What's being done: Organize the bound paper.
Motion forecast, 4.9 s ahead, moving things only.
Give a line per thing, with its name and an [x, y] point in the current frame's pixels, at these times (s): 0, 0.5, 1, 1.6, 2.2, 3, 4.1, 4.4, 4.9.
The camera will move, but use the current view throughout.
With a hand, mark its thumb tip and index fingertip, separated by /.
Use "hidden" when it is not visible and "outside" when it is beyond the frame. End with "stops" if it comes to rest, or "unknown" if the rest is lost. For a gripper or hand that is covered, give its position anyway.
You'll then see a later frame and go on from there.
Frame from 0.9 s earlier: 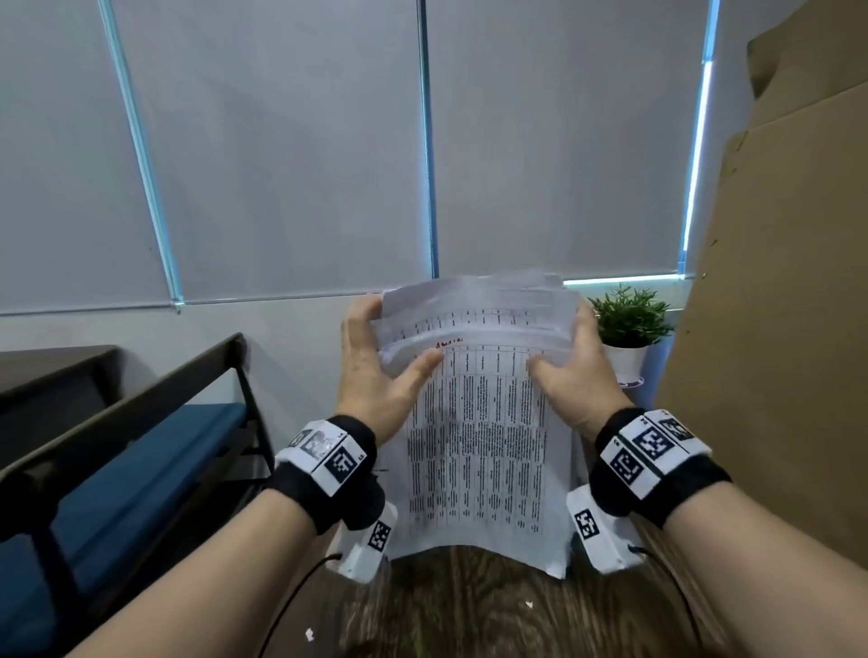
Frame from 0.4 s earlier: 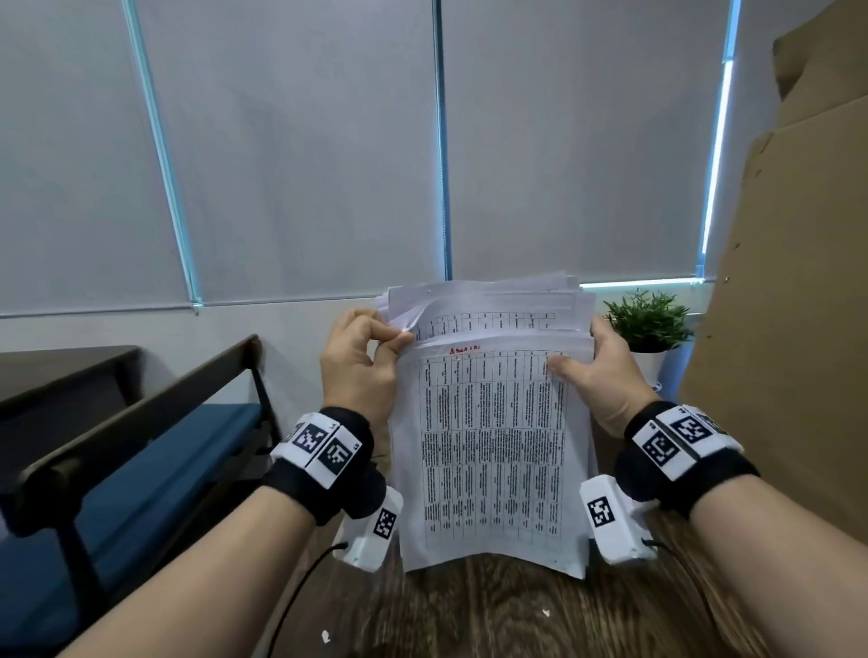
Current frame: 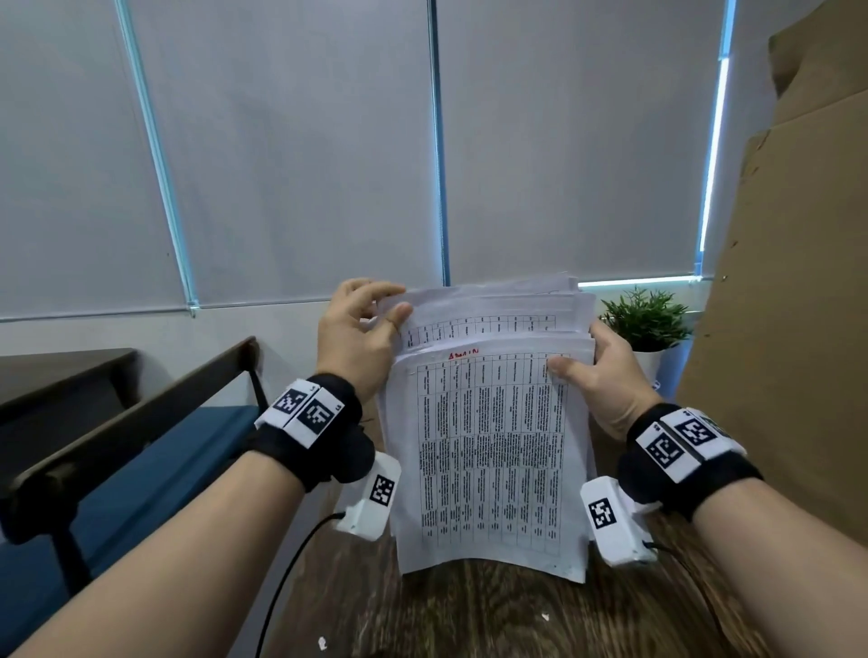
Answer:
stack of printed paper: [488, 427] [486, 430] [494, 421] [492, 427] [490, 419] [471, 444] [476, 452] stops
left hand: [407, 303]/[405, 288] [382, 309]/[383, 310] [426, 380]/[412, 355] [465, 362]/[407, 320] [436, 339]/[401, 318] [446, 428]/[366, 355] [427, 393]/[394, 341] [424, 389]/[391, 350] [407, 384]/[374, 352]
right hand: [544, 361]/[549, 323] [541, 363]/[544, 329] [556, 353]/[566, 314] [542, 359]/[560, 293] [536, 362]/[551, 338] [525, 436]/[543, 381] [523, 369]/[540, 330] [531, 362]/[548, 336] [532, 362]/[572, 315]

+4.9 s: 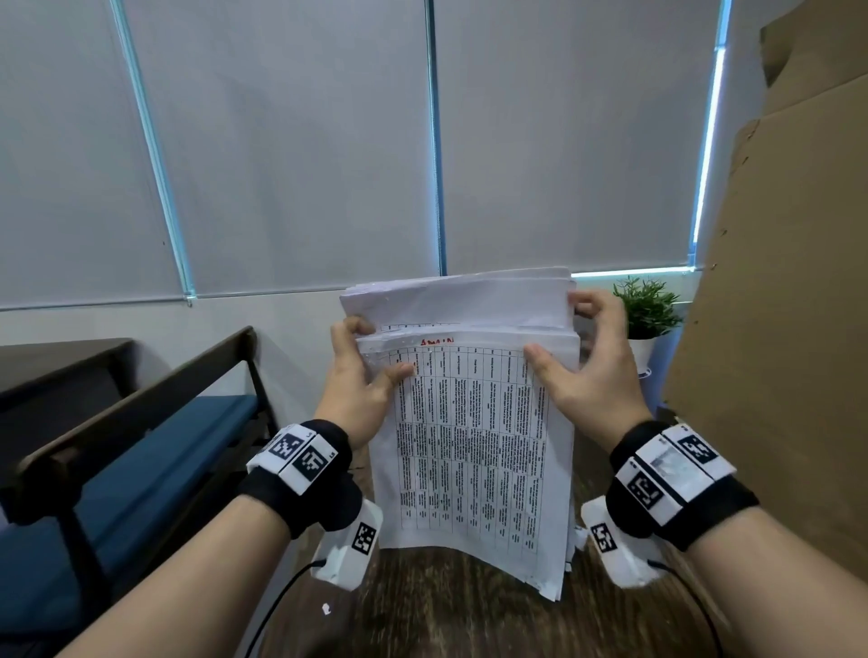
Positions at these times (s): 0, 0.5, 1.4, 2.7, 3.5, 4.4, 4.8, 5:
stack of printed paper: [468, 426] [466, 379] [470, 415] [485, 498] [494, 523] [505, 523] stops
small blue staple remover: [751, 536] [751, 536] [751, 536] [751, 536] [751, 536] [751, 536] [632, 520] [615, 519]
left hand: [406, 364]/[374, 332] [403, 341]/[385, 324] [418, 494]/[428, 471] [421, 506]/[406, 522] [434, 479]/[411, 474] [485, 508]/[489, 488] stops
right hand: [525, 341]/[564, 296] [514, 362]/[526, 339] [522, 517]/[532, 474] [586, 510]/[591, 536] [611, 494]/[615, 493] [611, 493]/[610, 483] [616, 510]/[622, 507] [619, 509]/[620, 507]

